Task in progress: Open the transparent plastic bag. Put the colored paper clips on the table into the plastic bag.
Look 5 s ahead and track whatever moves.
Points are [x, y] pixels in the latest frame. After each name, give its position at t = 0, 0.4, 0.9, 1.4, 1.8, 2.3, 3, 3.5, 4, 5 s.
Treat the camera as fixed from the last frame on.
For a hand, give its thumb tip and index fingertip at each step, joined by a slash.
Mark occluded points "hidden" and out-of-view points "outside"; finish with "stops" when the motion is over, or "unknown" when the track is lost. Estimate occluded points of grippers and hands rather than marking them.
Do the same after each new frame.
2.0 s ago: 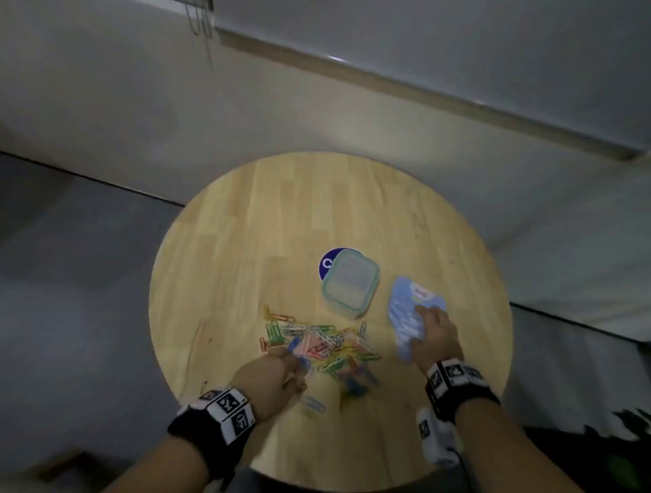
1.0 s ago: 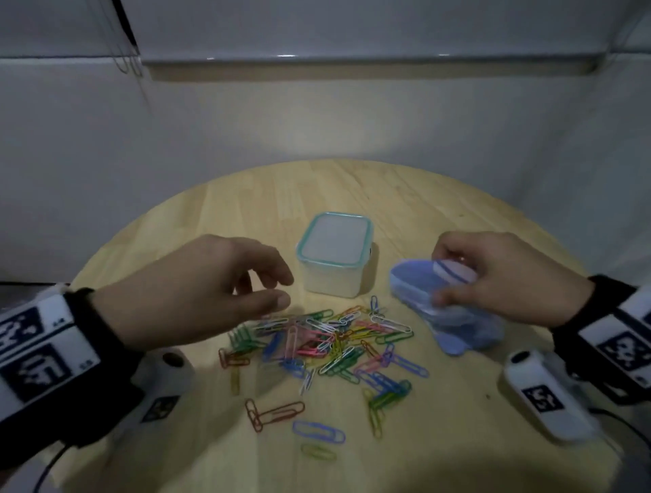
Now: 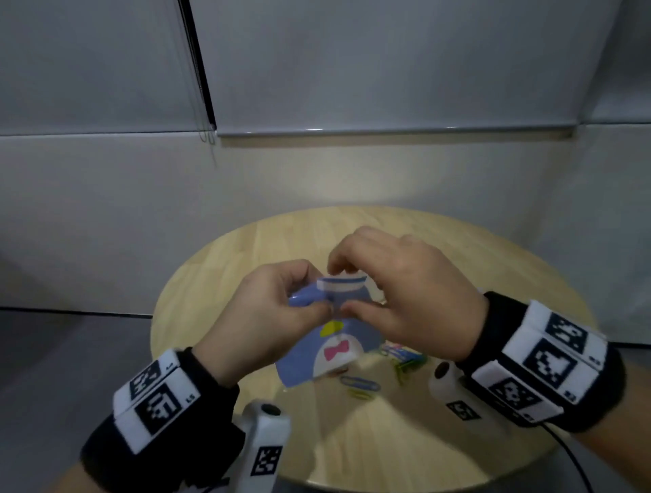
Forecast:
blue penguin plastic bag: [328, 333] [322, 307] [323, 278] [323, 293] [326, 313] [334, 320] [306, 291] [327, 281] [339, 283] [330, 252]
large bunch of multicolored paper clips: [366, 328] [366, 328] [366, 328] [366, 328] [366, 328] [361, 327] [354, 326] [369, 241] [372, 257] [344, 259]
left hand: [339, 305]/[327, 303] [318, 298]/[330, 287] [332, 294]/[337, 255] [339, 316]/[332, 273] [340, 332]/[336, 295] [358, 362]/[358, 306] [326, 312]/[311, 279] [352, 304]/[322, 267] [370, 306]/[333, 247] [379, 266]/[317, 221]
right hand: [340, 307]/[335, 279] [334, 281]/[331, 280] [338, 282]/[345, 279] [349, 287]/[352, 284] [352, 324]/[321, 302] [345, 357]/[312, 334] [362, 341]/[360, 316] [369, 253]/[373, 246] [375, 254]/[366, 248] [328, 207]/[325, 191]

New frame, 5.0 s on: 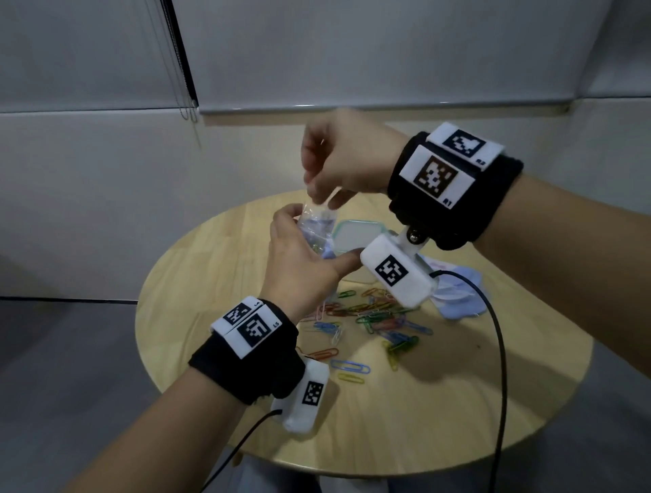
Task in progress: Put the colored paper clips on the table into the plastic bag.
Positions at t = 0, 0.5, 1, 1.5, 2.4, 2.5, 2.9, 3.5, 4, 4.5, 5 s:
blue penguin plastic bag: [318, 236] [320, 245] [337, 266] [322, 251] [298, 265] [300, 267] [308, 272] [343, 268] [337, 259] [341, 256] [348, 265]
large bunch of multicolored paper clips: [334, 243] [317, 245] [317, 268] hidden hidden hidden hidden hidden hidden hidden hidden
bunch of red and blue paper clips: hidden hidden hidden hidden [378, 311] [376, 310] [384, 296] [349, 191] [340, 205] [338, 256] [344, 271]
left hand: [370, 250]/[305, 203] [369, 268]/[301, 195] [363, 287]/[304, 212] [372, 268]/[279, 185] [314, 287]/[286, 220] [319, 290]/[292, 231] [329, 296]/[300, 242] [378, 291]/[326, 236] [373, 275]/[316, 226] [370, 280]/[327, 226] [358, 290]/[329, 242]
right hand: [316, 188]/[311, 170] [323, 232]/[316, 240] [311, 241]/[304, 243] [296, 215]/[311, 244] [383, 335]/[367, 291] [381, 331]/[368, 298] [373, 301]/[371, 289] [334, 180]/[343, 172] [324, 205]/[335, 196] [328, 206]/[322, 198] [326, 246]/[337, 235]

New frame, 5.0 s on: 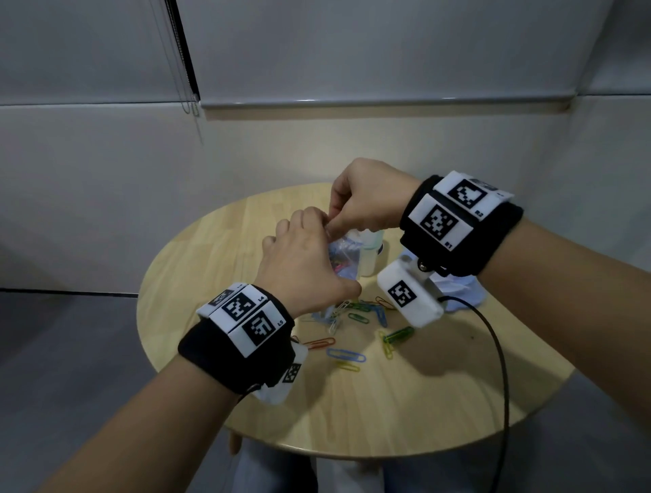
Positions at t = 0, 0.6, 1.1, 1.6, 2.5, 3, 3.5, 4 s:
blue penguin plastic bag: [345, 256] [314, 239] [293, 241] [317, 251] [294, 243] [276, 246] [281, 252] [312, 261]
small bunch of green, yellow and blue paper clips: hidden [390, 329] [367, 311] [371, 237] hidden hidden hidden hidden
small bunch of mixed paper clips: hidden hidden hidden hidden [377, 315] [338, 306] [330, 301] [357, 237]
left hand: [354, 280]/[326, 233] [346, 257]/[308, 217] [324, 263]/[288, 219] [350, 281]/[309, 226] [329, 264]/[284, 221] [311, 268]/[268, 225] [311, 274]/[272, 230] [339, 288]/[300, 236]
right hand: [323, 237]/[335, 226] [368, 264]/[361, 242] [366, 317]/[353, 301] [368, 241]/[365, 227] [410, 302]/[406, 290] [322, 306]/[318, 275] [332, 308]/[332, 293] [359, 238]/[357, 233]

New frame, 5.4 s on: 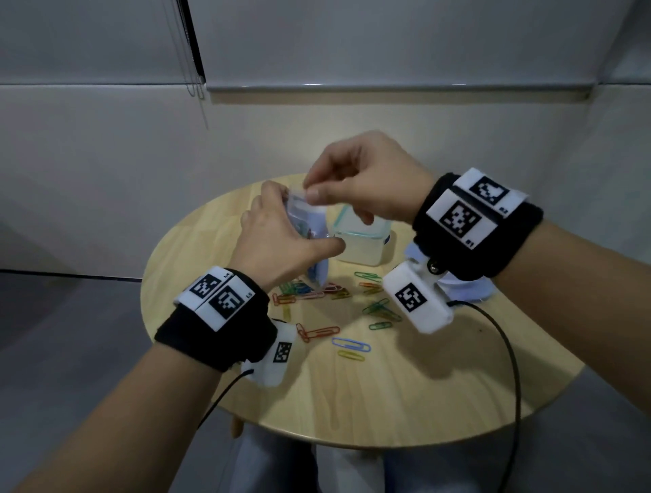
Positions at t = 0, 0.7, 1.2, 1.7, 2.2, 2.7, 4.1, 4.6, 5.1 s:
blue penguin plastic bag: [309, 232] [287, 242] [297, 246] [355, 252] [350, 251] [328, 238] [332, 227] [258, 228] [252, 246]
bunch of green and yellow paper clips: [376, 304] [369, 310] [371, 314] [352, 206] [346, 215] hidden hidden hidden hidden
left hand: [342, 240]/[294, 209] [315, 256]/[274, 219] [330, 265]/[283, 222] [386, 274]/[334, 224] [378, 263]/[329, 223] [368, 238]/[313, 209] [336, 256]/[307, 207] [287, 237]/[244, 202] [278, 252]/[241, 216]
right hand: [311, 194]/[311, 190] [376, 335]/[374, 303] [385, 320]/[379, 312] [357, 214]/[360, 204] [352, 216]/[351, 211] [320, 215]/[332, 224] [337, 205]/[330, 204] [290, 188]/[289, 181] [310, 294]/[309, 279]

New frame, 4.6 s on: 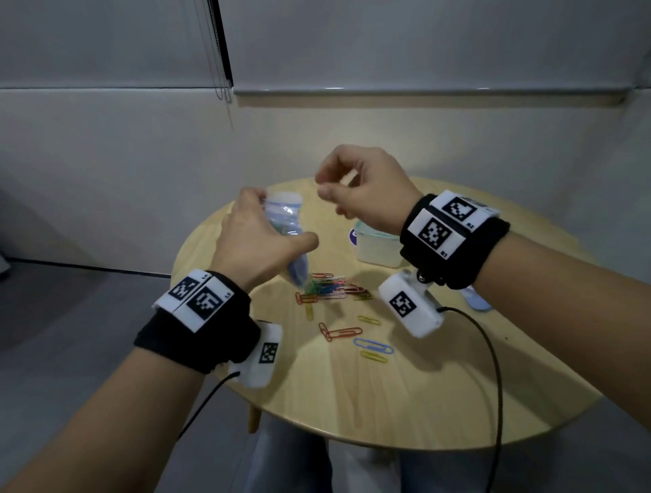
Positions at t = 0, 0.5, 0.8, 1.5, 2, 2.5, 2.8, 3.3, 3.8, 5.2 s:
blue penguin plastic bag: [287, 228] [280, 245] [297, 250] [365, 251] [361, 249] [342, 240] [298, 238] [291, 249] [335, 246] [222, 241]
small bunch of blue and red paper clips: [334, 288] [326, 287] [338, 285] [374, 198] [369, 228] hidden hidden hidden hidden hidden
few red and white paper clips: hidden hidden hidden hidden hidden [368, 292] [368, 292] [344, 301] [366, 193] hidden
left hand: [316, 237]/[274, 201] [306, 251]/[270, 215] [323, 260]/[290, 220] [401, 267]/[350, 218] [396, 261]/[346, 217] [374, 239]/[325, 209] [329, 243]/[284, 211] [323, 255]/[280, 220] [363, 260]/[318, 215] [246, 244]/[207, 219]
right hand: [320, 189]/[319, 182] [332, 294]/[332, 280] [344, 286]/[346, 278] [369, 192]/[369, 190] [366, 223]/[369, 215] [330, 183]/[340, 197] [376, 274]/[374, 268] [353, 303]/[353, 293] [367, 190]/[365, 181] [284, 284]/[291, 287]

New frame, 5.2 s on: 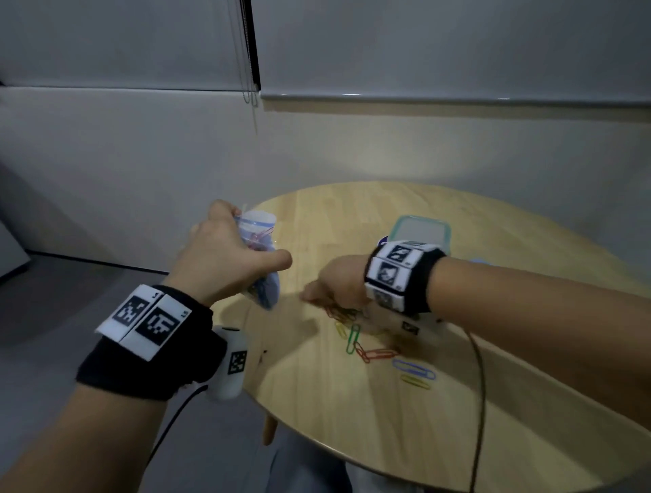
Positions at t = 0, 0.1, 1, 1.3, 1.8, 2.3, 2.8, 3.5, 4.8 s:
blue penguin plastic bag: [259, 251] [271, 254] [298, 264] [333, 270] [360, 276] [388, 273] [401, 258] [417, 261] [418, 260]
bunch of yellow and blue paper clips: hidden hidden [363, 334] [407, 339] [396, 341] [412, 194] [398, 234] hidden hidden
left hand: [285, 255]/[244, 226] [295, 260]/[256, 229] [331, 270]/[286, 231] [366, 277]/[322, 238] [397, 287]/[347, 243] [430, 289]/[371, 240] [444, 261]/[375, 226] [419, 273]/[426, 255] [443, 273]/[437, 248]
right hand: [317, 297]/[322, 300] [356, 300]/[328, 294] [348, 349]/[340, 336] [395, 328]/[385, 307] [394, 338]/[384, 331] [420, 200]/[414, 191] [386, 211]/[394, 218] [425, 229]/[419, 218] [407, 254]/[390, 244]

